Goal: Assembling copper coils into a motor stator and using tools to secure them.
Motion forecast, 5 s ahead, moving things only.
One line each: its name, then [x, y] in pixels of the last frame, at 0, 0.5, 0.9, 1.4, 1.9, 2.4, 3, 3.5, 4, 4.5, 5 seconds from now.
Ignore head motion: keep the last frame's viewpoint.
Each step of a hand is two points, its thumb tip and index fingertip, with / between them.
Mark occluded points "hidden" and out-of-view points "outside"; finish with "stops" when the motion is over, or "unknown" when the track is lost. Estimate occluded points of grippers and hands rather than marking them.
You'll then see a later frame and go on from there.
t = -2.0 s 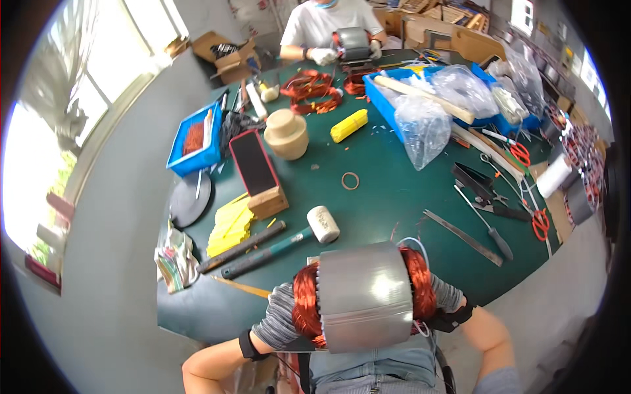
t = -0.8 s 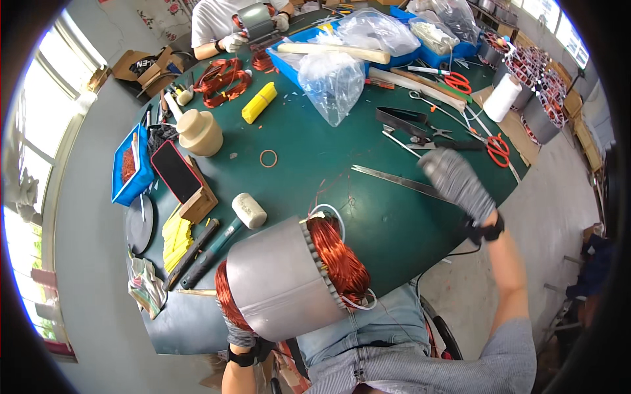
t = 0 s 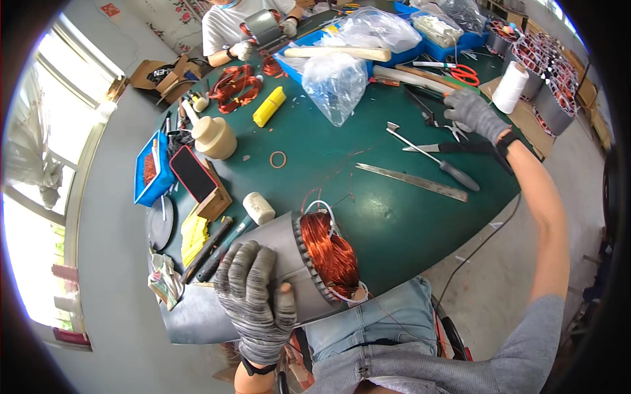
motor stator with copper coils: [294, 264] [293, 268] [293, 263] [299, 268] [298, 266] [303, 265] [294, 268] [296, 265] [305, 275] [307, 267] [310, 272]
needle-nose pliers: [450, 127] [423, 139] [377, 240] [339, 237] [337, 244] [342, 240] [352, 238] [390, 144] stops
gray-handled pressing tool: [438, 162] [438, 162] [438, 162] [438, 162] [438, 162] [438, 162] [438, 162] [423, 148] [441, 160] [346, 245] [409, 228]
left hand: [288, 279]/[267, 250] [287, 286]/[268, 256] [281, 284]/[259, 255] [281, 296]/[251, 258] [281, 299]/[250, 259] [283, 301]/[254, 261] [274, 301]/[240, 264] [278, 285]/[260, 258] [242, 304]/[224, 276] [288, 268]/[284, 231] [293, 267]/[287, 234]
right hand: [457, 117]/[452, 116] [443, 151]/[434, 145] [396, 240]/[392, 231] [363, 225]/[359, 210] [359, 233]/[360, 222] [365, 229]/[371, 222] [369, 233]/[374, 220] [436, 166]/[433, 151] [488, 186]/[486, 184] [406, 254]/[408, 240] [500, 251]/[497, 233]

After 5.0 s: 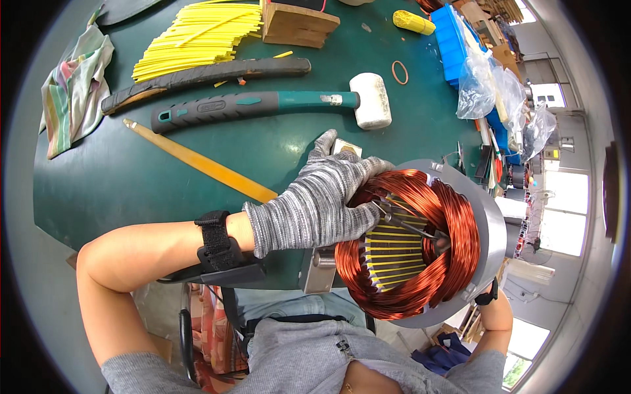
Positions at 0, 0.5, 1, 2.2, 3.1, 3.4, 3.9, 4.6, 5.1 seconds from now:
motor stator with copper coils: [422, 243] [423, 241] [429, 245] [377, 237] [353, 234] [347, 235] [372, 232] [426, 288] [443, 287]
gray-handled pressing tool: [409, 225] [403, 222] hidden [426, 240] [441, 239] [433, 239] [428, 237] [405, 211] [408, 199]
left hand: [367, 211]/[390, 167] [366, 213]/[390, 165] [353, 215]/[380, 164] [480, 297]/[470, 228] [486, 302]/[476, 233] [489, 298]/[477, 228] [491, 290]/[476, 231] [475, 289]/[482, 251] [479, 287]/[502, 253]
right hand: [464, 290]/[467, 278] [460, 265]/[464, 250] [421, 211]/[428, 188] [426, 248]/[438, 237] [432, 249]/[432, 235] [433, 247]/[438, 232] [423, 248]/[424, 234] [478, 226]/[470, 222] [474, 244]/[483, 227]

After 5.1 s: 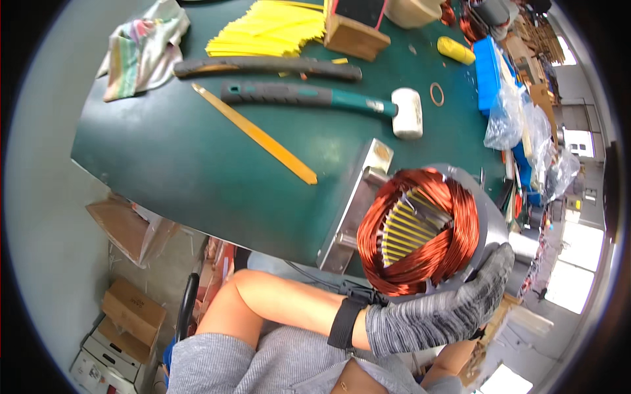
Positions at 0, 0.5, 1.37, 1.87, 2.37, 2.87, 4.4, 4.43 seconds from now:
gray-handled pressing tool: [424, 212] [427, 216] [431, 222] [434, 229] [545, 257] [559, 249] [559, 254] [559, 255]
flat amber stick: [256, 135] [256, 135] [256, 135] [256, 135] [256, 135] [256, 135] [258, 147] [260, 148]
yellow slot wedge strip: hidden hidden [377, 197] [395, 199] [395, 198] [391, 193] [392, 199] [396, 201]
left hand: [474, 295]/[499, 265] [301, 41]/[327, 20] [359, 193]/[337, 184] [382, 192]/[371, 184] [389, 183]/[411, 138] [374, 184]/[372, 172] [341, 188]/[354, 171] [347, 189]/[360, 172]
right hand: [479, 265]/[489, 249] [465, 245]/[460, 240] [488, 264]/[487, 252] [509, 275]/[505, 265] [528, 260]/[521, 253] [540, 261]/[523, 245] [535, 263]/[522, 253] [537, 262]/[523, 253]

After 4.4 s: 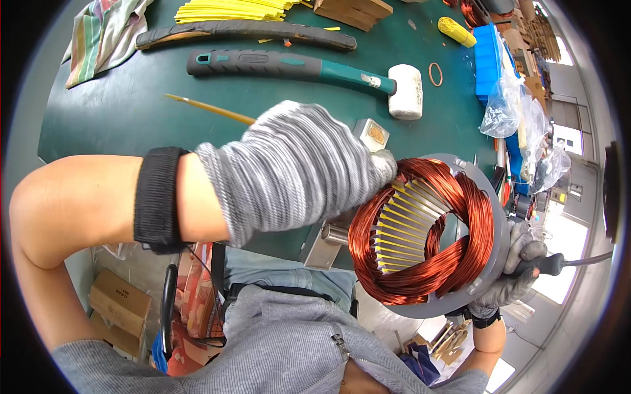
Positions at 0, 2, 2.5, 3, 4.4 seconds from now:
motor stator with copper coils: [429, 234] [478, 210] [485, 217] stops
metal roller stand: [337, 221] [418, 235] [430, 205] stops
gray-handled pressing tool: [560, 264] [491, 201] [491, 201] [491, 201] hidden
white mallet with teal handle: [330, 72] [330, 72] [330, 72] [330, 72] [468, 300]
black taped bar: [246, 30] [246, 30] [246, 30] [260, 27] [291, 98]
flat amber stick: [246, 120] hidden [293, 39] stops
left hand: [347, 171]/[362, 153] [442, 105]/[434, 150] [520, 108]/[513, 99] [198, 75]/[203, 45] [215, 95]/[218, 73]
right hand: [541, 269]/[526, 256] [481, 214]/[493, 196] [497, 157]/[495, 144] [505, 216]/[511, 205] [447, 282]/[453, 270]

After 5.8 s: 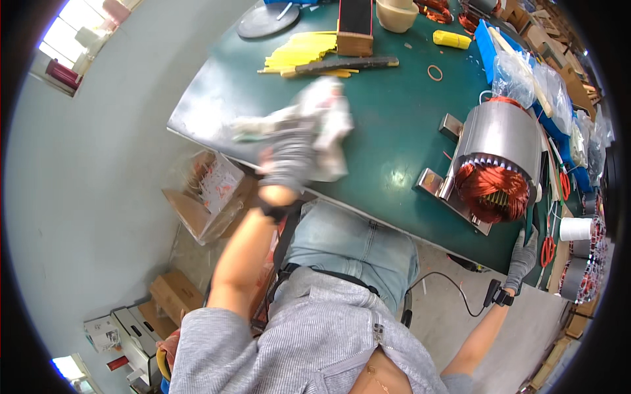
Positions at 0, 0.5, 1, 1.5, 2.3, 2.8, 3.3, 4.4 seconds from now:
metal roller stand: [446, 177] [446, 177] [446, 177] [446, 177] [446, 177] [446, 177] [446, 177] [456, 202]
white mallet with teal handle: hidden [530, 216] [524, 240] stops
pastel striped cloth: [311, 128] [273, 101] [242, 79] stops
whitish rag: [254, 128] [179, 73] [194, 173] [194, 173] [177, 180] [146, 83] [291, 4] [277, 23]
left hand: [300, 138]/[305, 119] [173, 78]/[178, 63] [173, 96]/[171, 84] [192, 201]/[190, 203] [182, 183]/[187, 182] [127, 54]/[131, 44] [280, 29]/[287, 22] [443, 202]/[457, 146]

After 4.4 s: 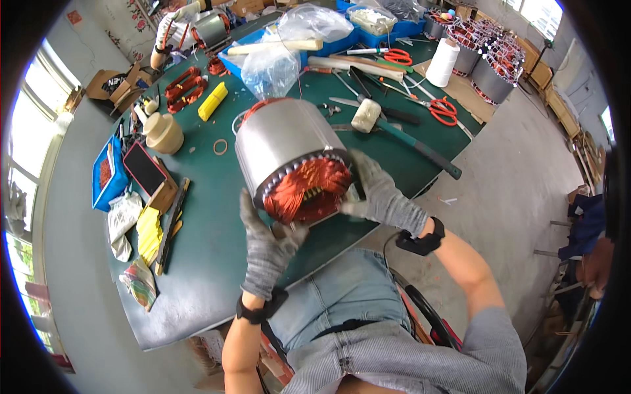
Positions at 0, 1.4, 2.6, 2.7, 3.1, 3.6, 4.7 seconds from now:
motor stator with copper coils: [293, 160] [238, 168] stops
metal roller stand: [315, 213] [257, 219] stops
white mallet with teal handle: [399, 135] [411, 147] [518, 183] [349, 224] [336, 223] [422, 161] [381, 173]
black taped bar: [173, 225] [152, 221] [285, 244] [286, 244] [295, 235] [311, 230] [321, 249]
left hand: [305, 228]/[263, 189] [173, 258]/[177, 255] [310, 280]/[315, 287] [307, 280]/[313, 288] [320, 277]/[327, 281] [327, 272]/[343, 280] [324, 294]/[329, 297]
right hand: [336, 200]/[350, 148] [411, 162]/[408, 158] [422, 210]/[418, 205] [396, 223]/[393, 214] [382, 233]/[371, 217] [406, 204]/[399, 191] [392, 189]/[393, 184]

